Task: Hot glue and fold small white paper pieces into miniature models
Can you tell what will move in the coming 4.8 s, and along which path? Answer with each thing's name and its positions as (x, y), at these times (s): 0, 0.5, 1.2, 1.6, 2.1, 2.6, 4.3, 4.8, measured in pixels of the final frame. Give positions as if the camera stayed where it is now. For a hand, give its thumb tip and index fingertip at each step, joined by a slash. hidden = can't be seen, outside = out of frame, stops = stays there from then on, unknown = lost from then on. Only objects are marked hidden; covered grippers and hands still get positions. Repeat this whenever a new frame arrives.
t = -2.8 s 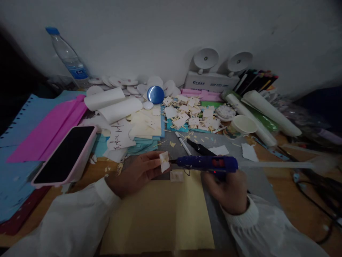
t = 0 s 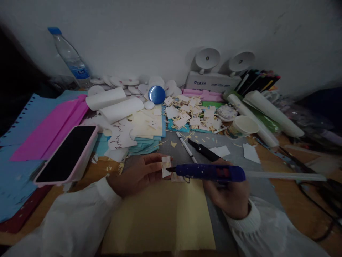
blue hot glue gun: (219, 173) (217, 175) (222, 173) (216, 172) (212, 168) (212, 167) (313, 197) (313, 197)
small white paper piece: (166, 166) (166, 167) (167, 173) (165, 170) (165, 170) (164, 170) (168, 162) (177, 178)
left hand: (164, 164)/(169, 158) (164, 165)/(169, 159) (164, 172)/(168, 163) (163, 170)/(168, 161) (163, 170)/(167, 161) (161, 169)/(168, 161) (168, 168)/(168, 162) (175, 185)/(178, 175)

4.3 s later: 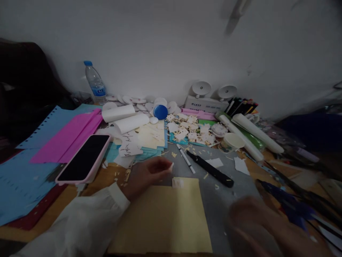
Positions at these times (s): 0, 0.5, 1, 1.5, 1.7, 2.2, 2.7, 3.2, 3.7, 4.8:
small white paper piece: (172, 167) (179, 180) (182, 176) (180, 180) (179, 180) (181, 181) (181, 183) (180, 185) (179, 182) (172, 173)
left hand: (171, 171)/(172, 167) (177, 188)/(180, 179) (177, 189)/(178, 178) (175, 188)/(177, 183) (174, 186)/(176, 183) (173, 186)/(179, 184) (176, 187)/(179, 185) (180, 189)/(180, 190) (177, 188)/(170, 191) (169, 172)/(171, 169)

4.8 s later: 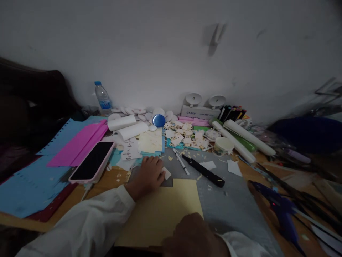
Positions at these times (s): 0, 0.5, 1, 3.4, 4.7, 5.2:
small white paper piece: (166, 173) (163, 173) (163, 173) (166, 174) (170, 176) (174, 169)
left hand: (164, 173)/(167, 171) (186, 197)/(194, 204) (163, 164)/(186, 178) (167, 174)/(165, 173) (164, 183)/(169, 178) unknown
right hand: outside/(170, 256) (201, 203)/(191, 200) (165, 220)/(160, 184) unknown

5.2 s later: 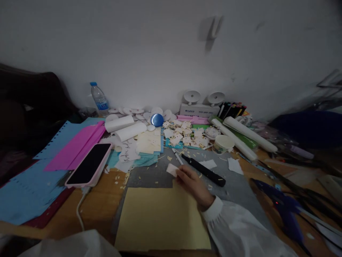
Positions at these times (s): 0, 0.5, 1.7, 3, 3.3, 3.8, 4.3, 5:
small white paper piece: (173, 170) (166, 167) (166, 173) stops
right hand: (176, 169)/(178, 178) (172, 169)/(171, 173) (189, 241)/(191, 238) (222, 177)/(227, 196) (211, 184)/(215, 196) (191, 187)/(186, 181) (182, 219)/(178, 195) (183, 216)/(175, 190)

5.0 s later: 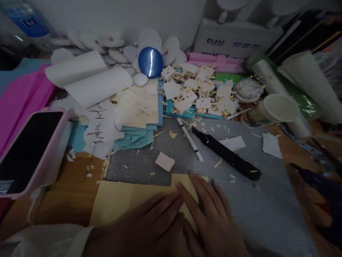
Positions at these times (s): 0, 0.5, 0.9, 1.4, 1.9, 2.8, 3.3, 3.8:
black utility knife: (228, 155) (228, 155) (228, 155) (228, 155) (228, 155) (298, 160) (273, 186) (248, 213)
left hand: (173, 240)/(180, 217) (178, 237)/(181, 215) (177, 235)/(181, 214) (174, 233)/(180, 216) (173, 247)/(184, 209) (180, 249)/(195, 203) (180, 246)/(196, 202) (179, 242)/(196, 202)
right hand: (187, 217)/(179, 186) (187, 216)/(179, 183) (186, 213)/(179, 184) (189, 214)/(179, 184) (193, 214)/(185, 188) (311, 174)/(290, 155) unknown

